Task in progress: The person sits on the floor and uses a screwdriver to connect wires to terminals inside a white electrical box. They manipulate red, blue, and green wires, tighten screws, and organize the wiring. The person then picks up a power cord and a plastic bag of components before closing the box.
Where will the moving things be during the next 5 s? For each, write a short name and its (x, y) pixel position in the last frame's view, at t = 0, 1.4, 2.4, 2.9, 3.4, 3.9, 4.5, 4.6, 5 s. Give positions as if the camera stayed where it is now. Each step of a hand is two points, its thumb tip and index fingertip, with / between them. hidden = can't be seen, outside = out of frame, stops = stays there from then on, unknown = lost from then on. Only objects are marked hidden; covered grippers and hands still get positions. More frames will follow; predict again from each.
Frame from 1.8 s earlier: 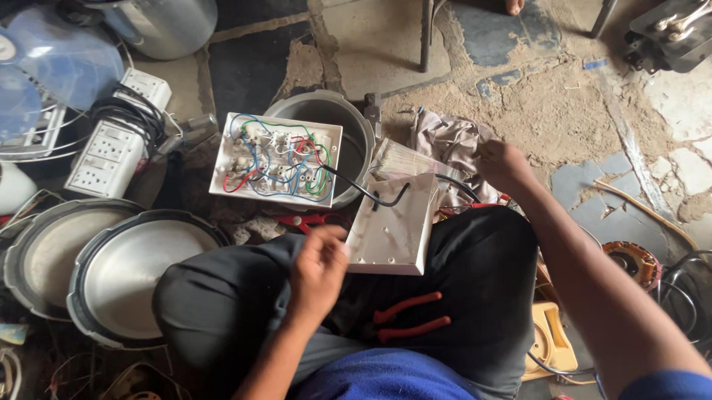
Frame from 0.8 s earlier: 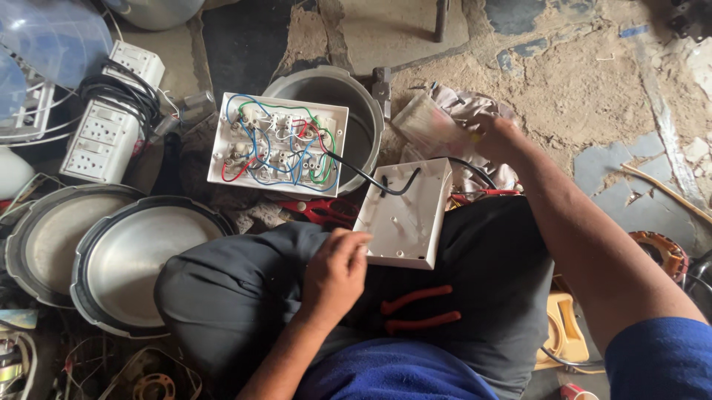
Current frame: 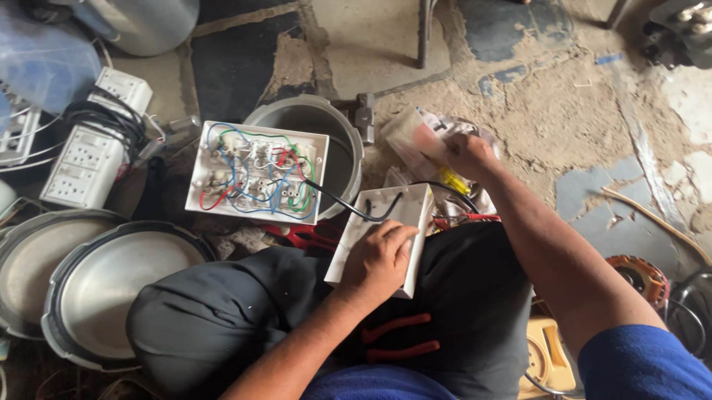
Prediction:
white plastic electrical back box: (382, 236) (363, 247) (363, 247) (363, 247) (363, 247) (363, 247) (363, 247) (359, 260) (346, 277)
clear plastic bag of cable ties: (421, 139) (436, 120) (500, 102) (490, 115) (485, 130) (476, 137) (466, 148) stops
black power cord: (365, 217) (365, 217) (365, 217) (365, 217) (365, 217) (365, 217) (365, 217) (365, 217) (360, 256)
white cable tie: hidden hidden hidden hidden (448, 150) (397, 168) (417, 175) (407, 170) (379, 221)
left hand: (408, 243)/(414, 232) (389, 274)/(399, 257) (466, 143)/(462, 132) (451, 139)/(442, 140) (429, 156)/(420, 154) (370, 203)/(369, 203) (353, 276)/(358, 261) (343, 261)/(345, 249) (369, 245)/(348, 208)
right hand: (445, 151)/(445, 145) (463, 141)/(463, 138) (467, 170)/(465, 138) (470, 149)/(457, 144) (476, 148)/(467, 150) (467, 158)/(465, 143) (431, 180)/(429, 175) (421, 189)/(418, 186) (390, 222)/(380, 217)

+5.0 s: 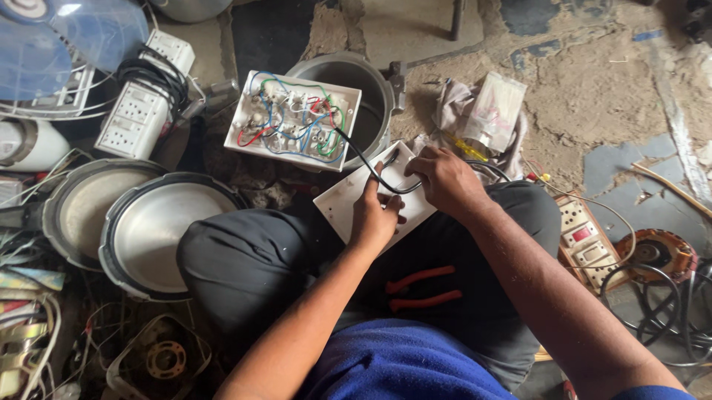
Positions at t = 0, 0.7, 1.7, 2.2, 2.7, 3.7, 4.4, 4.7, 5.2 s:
black power cord: (394, 190) (397, 187) (388, 176) (396, 173) (401, 173) (395, 178) (390, 187) stops
white cable tie: (409, 176) (394, 183) (385, 166) (387, 153) (391, 149) (389, 151) (389, 158) stops
left hand: (398, 199)/(380, 165) (385, 191)/(383, 192) (381, 168)/(375, 166) (381, 160)/(370, 149) (383, 160)/(381, 154) (382, 162)/(379, 160) (385, 169)/(380, 166) stops
right hand: (420, 176)/(411, 172) (408, 178)/(402, 173) (390, 166)/(389, 163) (393, 161)/(392, 160) (393, 160)/(391, 158) (389, 164)/(390, 162) stops

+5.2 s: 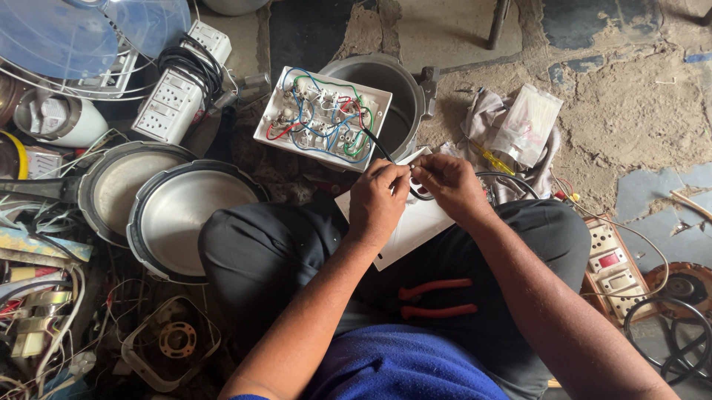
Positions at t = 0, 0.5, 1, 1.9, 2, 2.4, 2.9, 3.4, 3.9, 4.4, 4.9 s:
black power cord: (415, 193) (413, 193) (414, 194) (410, 195) (411, 196) (409, 198) (409, 196) (406, 196) (410, 192) (409, 185) (404, 179)
white cable tie: (412, 162) (409, 168) (412, 176) (406, 180) (407, 181) (407, 185) (412, 179) (408, 180) (413, 174) stops
left hand: (408, 173)/(405, 171) (407, 172)/(403, 170) (409, 185)/(405, 177) (404, 190)/(402, 185) (403, 190)/(398, 187) (400, 195)/(398, 192) (406, 185)/(410, 184) (400, 184)/(407, 188) (402, 181)/(408, 182) (405, 171)/(414, 174) (407, 172)/(412, 175)
right hand: (415, 173)/(413, 169) (413, 176)/(415, 169) (418, 172)/(417, 178) (412, 179)/(418, 183) (413, 175)/(419, 179) (418, 174)/(424, 178) (420, 172)/(426, 176) (419, 162)/(422, 166) (425, 160)/(428, 166) (424, 153)/(427, 161) (421, 140)/(422, 148)

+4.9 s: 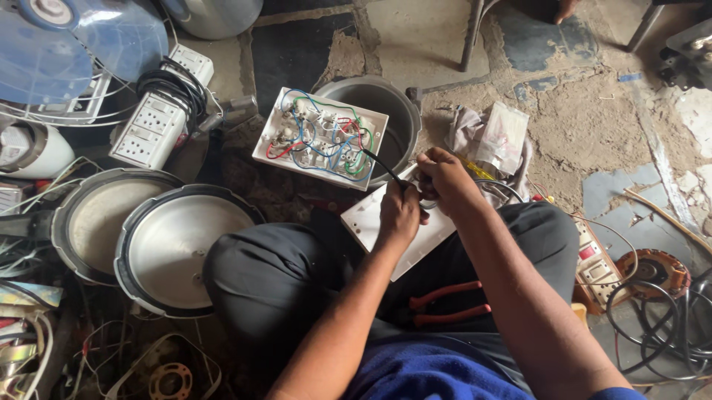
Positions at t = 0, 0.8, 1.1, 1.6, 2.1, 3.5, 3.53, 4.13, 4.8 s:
red-handled pliers: (441, 306) (429, 311) (428, 313) (490, 260) (455, 221) (454, 211) (465, 206) (577, 173) (572, 177)
black power cord: (407, 193) (420, 203) (424, 202) (423, 191) (425, 195) (423, 194) (422, 193) (412, 206) (412, 206)
left hand: (412, 186)/(415, 189) (412, 201)/(412, 187) (414, 194)/(417, 190) (417, 186)/(422, 184) (423, 186)/(428, 188) (423, 190)/(429, 191) (423, 190)/(429, 191) (375, 229)/(356, 206) (412, 260)/(406, 253)
right hand: (422, 155)/(423, 163) (430, 326)/(430, 303) (430, 332)/(426, 308) (490, 300)/(491, 288) (454, 258)/(442, 224) (451, 255)/(449, 243) (462, 253)/(455, 240) (565, 196)/(579, 190) (506, 171)/(505, 175)

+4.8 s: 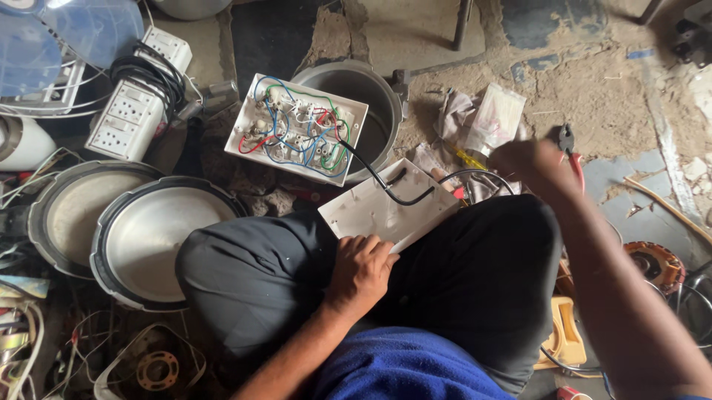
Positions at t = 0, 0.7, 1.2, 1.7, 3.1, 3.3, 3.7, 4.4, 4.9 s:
white plastic electrical back box: (388, 208) (401, 211) (380, 201) (330, 170) (323, 132) (336, 122) (358, 108) (478, 150) (505, 171)
white switch and socket panel with colored wires: (296, 129) (296, 129) (296, 129) (296, 129) (313, 173) (296, 159) (302, 147) (370, 164) (392, 175)
black power cord: (399, 201) (398, 201) (394, 175) (440, 134) (414, 140) (421, 149) (432, 166) hidden hidden
left hand: (397, 257)/(391, 250) (375, 262)/(371, 257) (340, 233)/(333, 237) (269, 135)/(279, 146) (261, 44)/(272, 74) (238, 62)/(242, 80) (239, 119)/(249, 134) (345, 223)/(319, 198) (393, 241)/(372, 226)
right hand: (499, 162)/(499, 165) (466, 163)/(458, 171) (481, 127)/(468, 134) (523, 94)/(500, 99) (395, 138)/(390, 140) (409, 133)/(397, 135) (421, 139)/(402, 137) (438, 134)/(430, 131) (445, 141)/(427, 135)

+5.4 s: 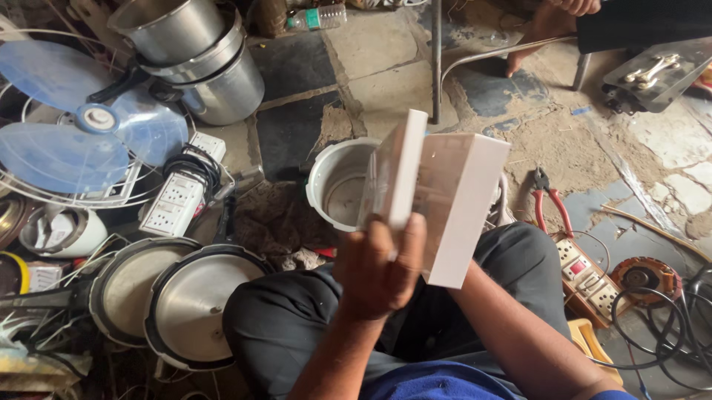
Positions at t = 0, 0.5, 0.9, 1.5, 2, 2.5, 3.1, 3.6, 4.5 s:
white plastic electrical back box: (458, 207) (511, 219) (465, 274) (434, 268) (437, 235) (466, 220) (475, 245) (462, 265) (464, 252)
white switch and socket panel with colored wires: (395, 183) (462, 237) (461, 320) (417, 313) (436, 278) (480, 252) (475, 284) (496, 251) (491, 245)
left hand: (413, 234)/(416, 216) (545, 306)/(551, 299) (441, 309)/(420, 263) (366, 246)/(381, 248) (378, 219)/(389, 226) (408, 218)/(415, 218) (443, 215)/(450, 217) (435, 214)/(446, 220) (425, 201)/(440, 210)
right hand: (440, 190)/(424, 187) (461, 214)/(442, 210) (485, 267)/(464, 263) (472, 303)/(453, 306) (483, 331)/(471, 247) (515, 312)/(512, 229) (528, 345)/(454, 243) (526, 305)/(480, 207) (528, 303)/(475, 207)

